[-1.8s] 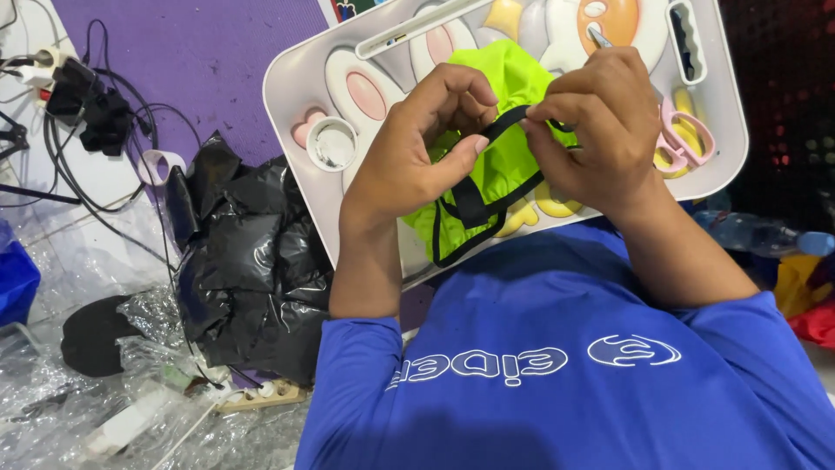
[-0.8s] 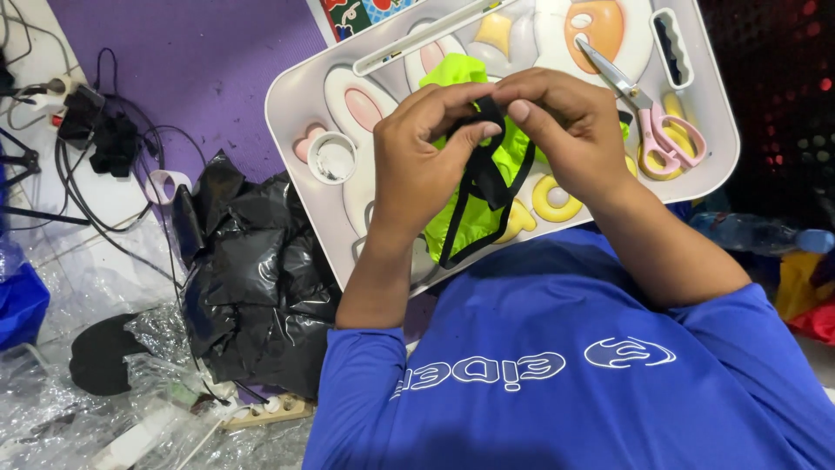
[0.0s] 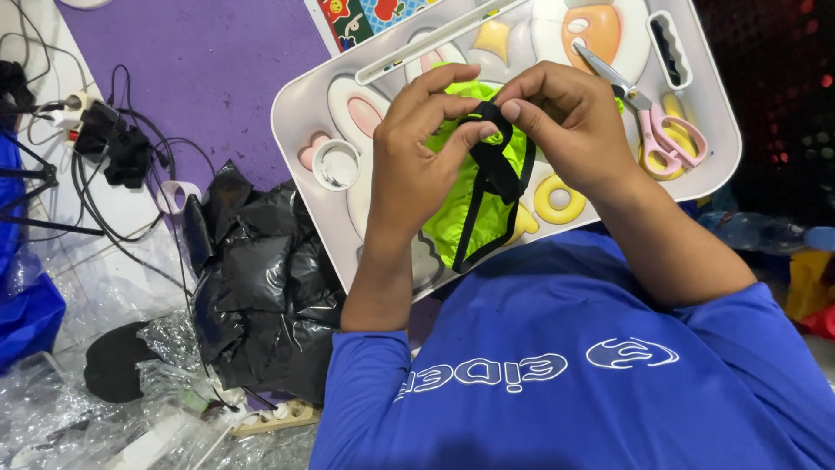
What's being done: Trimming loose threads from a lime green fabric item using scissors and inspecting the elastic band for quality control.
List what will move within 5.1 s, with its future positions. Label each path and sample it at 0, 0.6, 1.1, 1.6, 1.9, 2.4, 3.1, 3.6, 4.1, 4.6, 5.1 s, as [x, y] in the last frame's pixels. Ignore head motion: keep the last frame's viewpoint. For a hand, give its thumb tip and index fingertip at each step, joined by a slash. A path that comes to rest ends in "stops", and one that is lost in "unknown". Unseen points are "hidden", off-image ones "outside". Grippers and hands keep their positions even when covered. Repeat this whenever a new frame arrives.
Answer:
lime green fabric cover with black elastic: [480, 180] [492, 186] [481, 173] [468, 175] [460, 176] [456, 180] [451, 196] [447, 196] [446, 195] [446, 199] [442, 201]
pink-handled scissors: [642, 104] [642, 104] [642, 94] [648, 96] [647, 104] [609, 106] [545, 136] [543, 135] [553, 132] [550, 128] [572, 116]
left hand: [492, 129]/[482, 114] [485, 135]/[477, 121] [464, 111]/[453, 99] [455, 105]/[442, 98] [451, 103]/[439, 93] [446, 111]/[442, 98] [454, 122]/[452, 103] [457, 114]/[449, 116] [463, 131]/[461, 106] [460, 137]/[461, 118] [458, 134]/[459, 116]
right hand: [506, 111]/[502, 110] [499, 119]/[499, 115] [660, 100]/[686, 83] [670, 137]/[702, 147] [673, 143]/[702, 146] [633, 187]/[625, 156] [573, 205]/[585, 149] [574, 186]/[579, 159] [571, 210]/[598, 144] [604, 181]/[602, 144] [607, 170]/[616, 139]

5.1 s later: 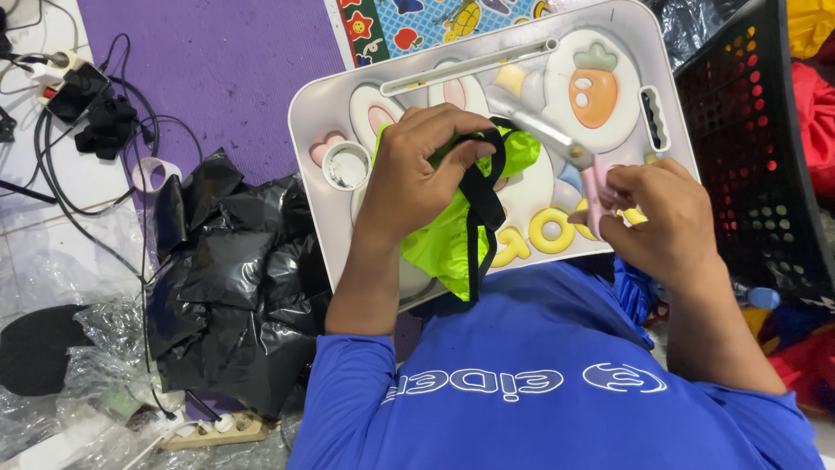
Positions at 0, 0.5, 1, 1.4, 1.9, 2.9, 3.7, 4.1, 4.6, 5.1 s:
lime green fabric cover with black elastic: [461, 211] [451, 213] [448, 214] [449, 214] [458, 204] [471, 194] [463, 199] [464, 198] [466, 203] [460, 212]
pink-handled scissors: [578, 157] [560, 168] [569, 170] [575, 166] [568, 158] [563, 156] [552, 148] [554, 148] [547, 151] [547, 145]
left hand: [485, 153]/[491, 136] [479, 168]/[487, 148] [477, 179]/[489, 152] [483, 174]/[486, 153] [466, 126]/[458, 115] [455, 111]/[437, 108] [456, 122]/[444, 118] [459, 125]/[445, 118] [468, 127]/[461, 120] [465, 134]/[453, 128]
right hand: [596, 210]/[609, 183] [599, 225]/[601, 181] [615, 220]/[624, 181] [625, 210]/[627, 183] [559, 232]/[594, 182] [555, 232]/[588, 181] [582, 203]/[590, 179] [582, 200]/[593, 184] [579, 220]/[584, 178] [583, 207]/[586, 178]

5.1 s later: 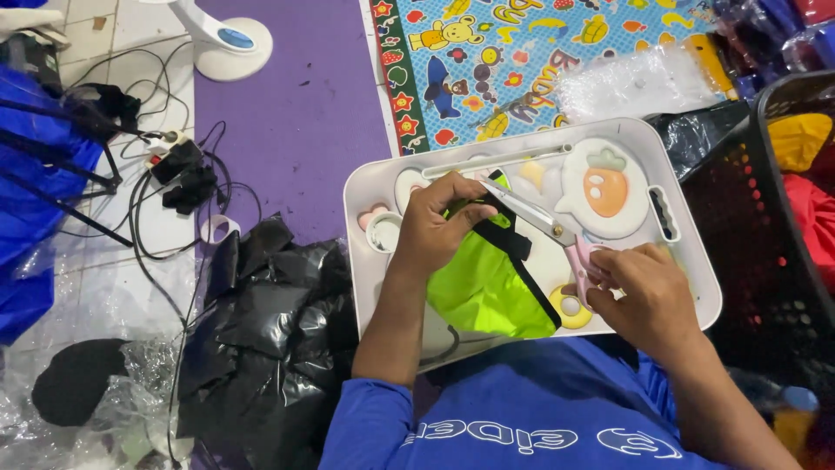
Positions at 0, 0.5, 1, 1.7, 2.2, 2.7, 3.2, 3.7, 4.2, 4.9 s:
lime green fabric cover with black elastic: [485, 272] [486, 271] [479, 275] [462, 271] [463, 266] [462, 257] [454, 199] [443, 222] [483, 244] [505, 221]
pink-handled scissors: [558, 231] [559, 237] [592, 209] [599, 229] [606, 235] [609, 238] [604, 230] [601, 233] [651, 257] [651, 257]
left hand: [494, 211]/[485, 206] [496, 213]/[483, 205] [497, 208]/[493, 196] [454, 209]/[452, 191] [447, 202]/[449, 188] [438, 192]/[438, 190] [413, 154]/[411, 150] [425, 170]/[425, 171] [498, 172]/[499, 180] [487, 189]/[499, 166]
right hand: [590, 285]/[592, 259] [583, 294]/[589, 258] [611, 276]/[613, 246] [622, 271]/[631, 254] [629, 278]/[633, 262] [634, 283]/[638, 272] [632, 271]/[635, 248] [629, 271]/[633, 252] [504, 197]/[500, 177] [515, 171]/[510, 172]

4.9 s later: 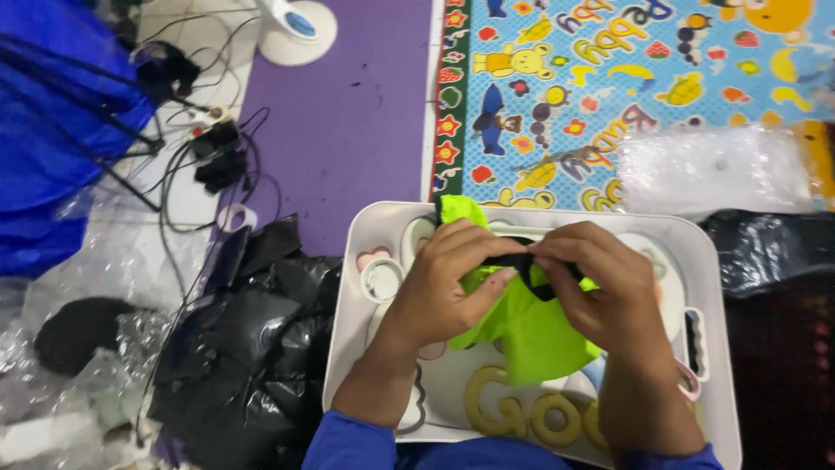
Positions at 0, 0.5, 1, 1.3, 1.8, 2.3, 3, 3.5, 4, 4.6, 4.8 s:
lime green fabric cover with black elastic: [522, 307] [526, 310] [523, 298] [518, 297] [519, 297] [521, 296] [516, 276] [504, 272] [493, 275] [505, 278] [502, 277]
left hand: [509, 271]/[527, 250] [511, 266]/[523, 264] [503, 247]/[515, 258] [508, 248]/[513, 255] [516, 251]/[515, 248] [514, 247]/[515, 251] [499, 247]/[513, 232] [494, 244]/[505, 229] [492, 233]/[491, 223] [510, 245]/[508, 225] [507, 238]/[507, 222]
right hand: [543, 255]/[538, 256] [535, 258]/[528, 268] [523, 258]/[519, 254] [520, 256]/[520, 256] [523, 252]/[523, 252] [520, 249]/[522, 251] [522, 235]/[533, 225] [522, 227]/[531, 228] [493, 254]/[503, 245] [523, 226]/[512, 228] [521, 226]/[512, 229]

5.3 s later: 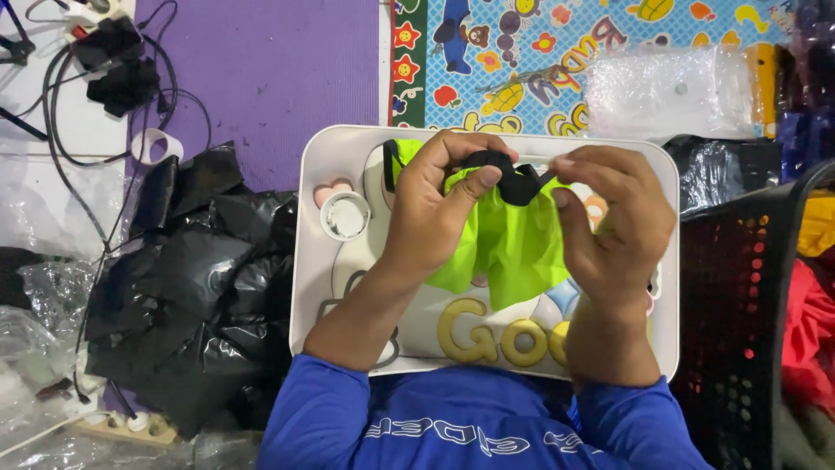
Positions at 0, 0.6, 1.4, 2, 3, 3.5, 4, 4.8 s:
lime green fabric cover with black elastic: [496, 228] [503, 233] [513, 245] [520, 246] [525, 259] stops
pink-handled scissors: [648, 303] [600, 261] [616, 267] [640, 256] [610, 246] [609, 242] [613, 243] [626, 237]
left hand: [498, 171]/[495, 160] [499, 166]/[502, 147] [524, 180]/[529, 171] [534, 188]/[540, 177] [549, 208]/[559, 197] [540, 214]/[555, 193] [548, 210]/[557, 195] [552, 200]/[556, 189]
right hand: [552, 181]/[558, 164] [612, 317]/[626, 297] [615, 330]/[634, 314] [616, 321]/[623, 291] [603, 297]/[634, 275] [607, 299]/[632, 270] [603, 305]/[634, 273] [594, 298]/[636, 269]

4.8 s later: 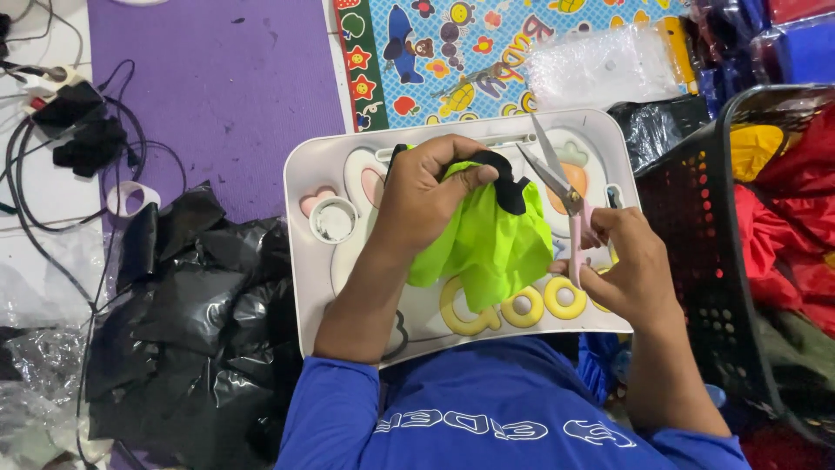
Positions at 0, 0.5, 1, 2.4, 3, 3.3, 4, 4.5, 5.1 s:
pink-handled scissors: [571, 198] [564, 200] [566, 200] [553, 207] [550, 208] [549, 207] [556, 201] [555, 206] [583, 205]
left hand: [494, 170]/[496, 161] [485, 184]/[496, 161] [485, 187]/[489, 164] [486, 170]/[488, 162] [486, 171]/[488, 162] [485, 170]/[488, 161] [483, 168]/[483, 161] [483, 174]/[484, 164] [475, 168]/[474, 154]
right hand: [555, 261]/[586, 227] [581, 250]/[595, 220] [586, 242]/[601, 226] [552, 263]/[569, 230] [547, 258]/[563, 233] [549, 258]/[567, 234] [551, 254]/[574, 224] [551, 257]/[570, 232] [596, 251]/[611, 238]

